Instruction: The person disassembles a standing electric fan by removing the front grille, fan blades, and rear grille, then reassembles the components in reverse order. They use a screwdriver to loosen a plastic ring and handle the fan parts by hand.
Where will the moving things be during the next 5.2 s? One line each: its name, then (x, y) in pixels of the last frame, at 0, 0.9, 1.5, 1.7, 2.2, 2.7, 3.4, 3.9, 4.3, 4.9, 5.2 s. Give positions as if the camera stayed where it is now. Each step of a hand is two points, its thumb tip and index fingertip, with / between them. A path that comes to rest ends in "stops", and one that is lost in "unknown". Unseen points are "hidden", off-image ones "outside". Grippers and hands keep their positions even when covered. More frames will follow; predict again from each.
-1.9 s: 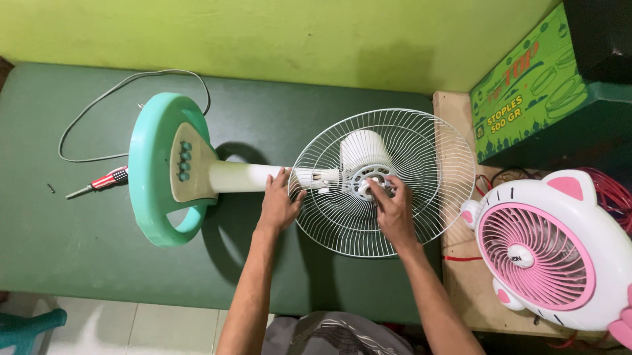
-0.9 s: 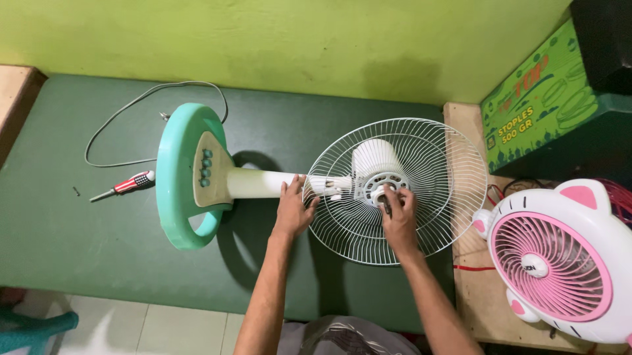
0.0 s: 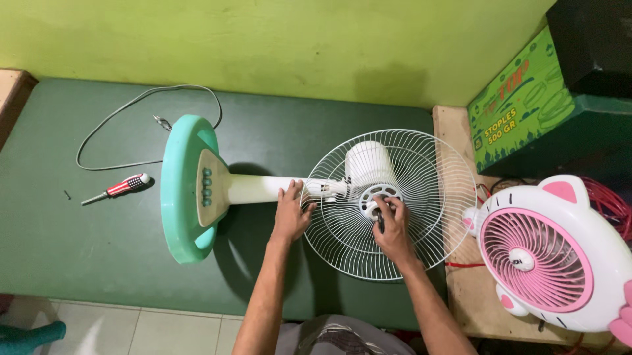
fan body with teal base and white motor: (262, 188) (256, 191) (272, 200) stops
white plastic locking ring nut: (376, 207) (375, 222) (255, 183) (144, 189) outside outside outside outside outside outside outside
left hand: (313, 207)/(311, 195) (312, 210)/(304, 193) (229, 204)/(238, 194) (132, 215)/(141, 205) outside outside outside outside outside outside outside
right hand: (373, 225)/(376, 198) (365, 230)/(375, 211) (235, 197)/(246, 168) (116, 210)/(117, 174) outside outside outside outside outside outside outside

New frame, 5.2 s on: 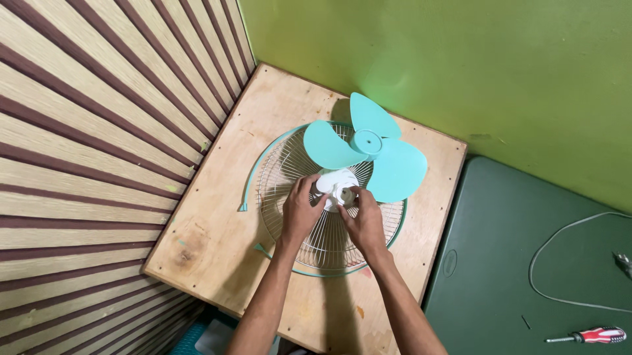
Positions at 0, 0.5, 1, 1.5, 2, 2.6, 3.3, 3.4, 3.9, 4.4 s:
left hand: (327, 196)/(317, 176) (325, 199)/(313, 178) (437, 259)/(439, 244) outside outside outside outside outside outside outside
right hand: (340, 207)/(352, 188) (350, 211)/(363, 196) (482, 273)/(485, 266) outside outside outside outside outside outside outside

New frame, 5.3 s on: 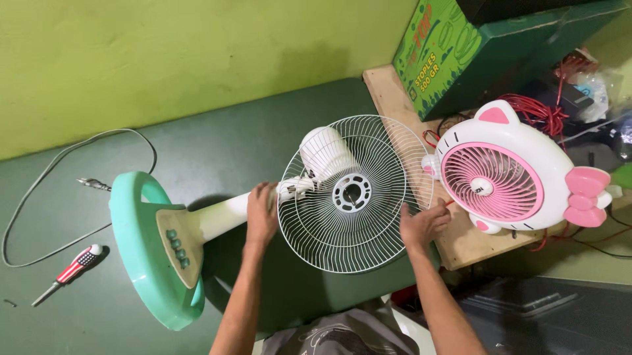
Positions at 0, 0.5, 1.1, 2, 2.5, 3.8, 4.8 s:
fan body with teal base and white motor: (219, 218) (220, 213) (218, 204) (221, 202) stops
white wire rear grille: (353, 193) (353, 195) (347, 198) (350, 197) (349, 195) (350, 208) (207, 253)
left hand: (280, 198)/(275, 185) (292, 210)/(294, 187) (287, 208)/(292, 185) (288, 194)/(278, 185) (348, 206)/(359, 196) (307, 213)/(309, 205) outside
right hand: (404, 207)/(442, 200) (420, 216)/(419, 210) (414, 218)/(414, 216) (412, 216)/(405, 211) (413, 218)/(407, 213) (417, 225)/(414, 220) (320, 246)/(316, 241)

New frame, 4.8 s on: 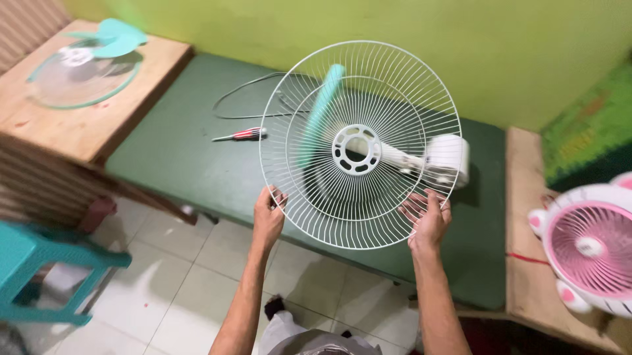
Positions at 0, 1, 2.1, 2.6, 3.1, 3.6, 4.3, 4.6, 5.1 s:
white wire rear grille: (357, 149) (162, 131) (107, 71) (61, 42) (52, 53) (61, 62) (56, 62) (47, 63) (47, 63)
left hand: (283, 197)/(278, 201) (54, 188)/(44, 201) outside outside outside outside outside outside (28, 41)/(34, 50)
right hand: (433, 194)/(428, 191) (201, 134)/(200, 135) (124, 57)/(128, 60) (70, 20)/(74, 23) (45, 20)/(54, 20) (34, 19)/(51, 22) (28, 19)/(50, 22) (25, 4)/(38, 10) (75, 33)/(71, 42)

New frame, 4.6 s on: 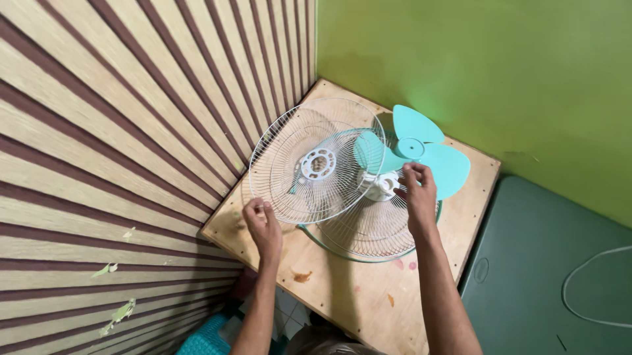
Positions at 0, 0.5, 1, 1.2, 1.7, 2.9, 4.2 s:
left hand: (268, 205)/(261, 199) (429, 248)/(426, 256) outside outside outside outside outside
right hand: (406, 167)/(406, 166) (514, 258)/(502, 268) outside outside outside outside outside

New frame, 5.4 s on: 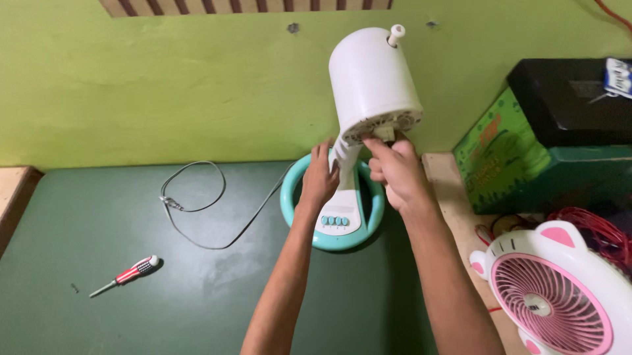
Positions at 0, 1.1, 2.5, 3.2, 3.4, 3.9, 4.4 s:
fan body with teal base and white motor: (346, 163) (306, 168) hidden hidden hidden hidden hidden
left hand: (335, 167)/(330, 146) (174, 275)/(176, 269) outside outside outside outside outside
right hand: (368, 141)/(369, 147) (218, 255)/(215, 246) outside outside outside outside outside

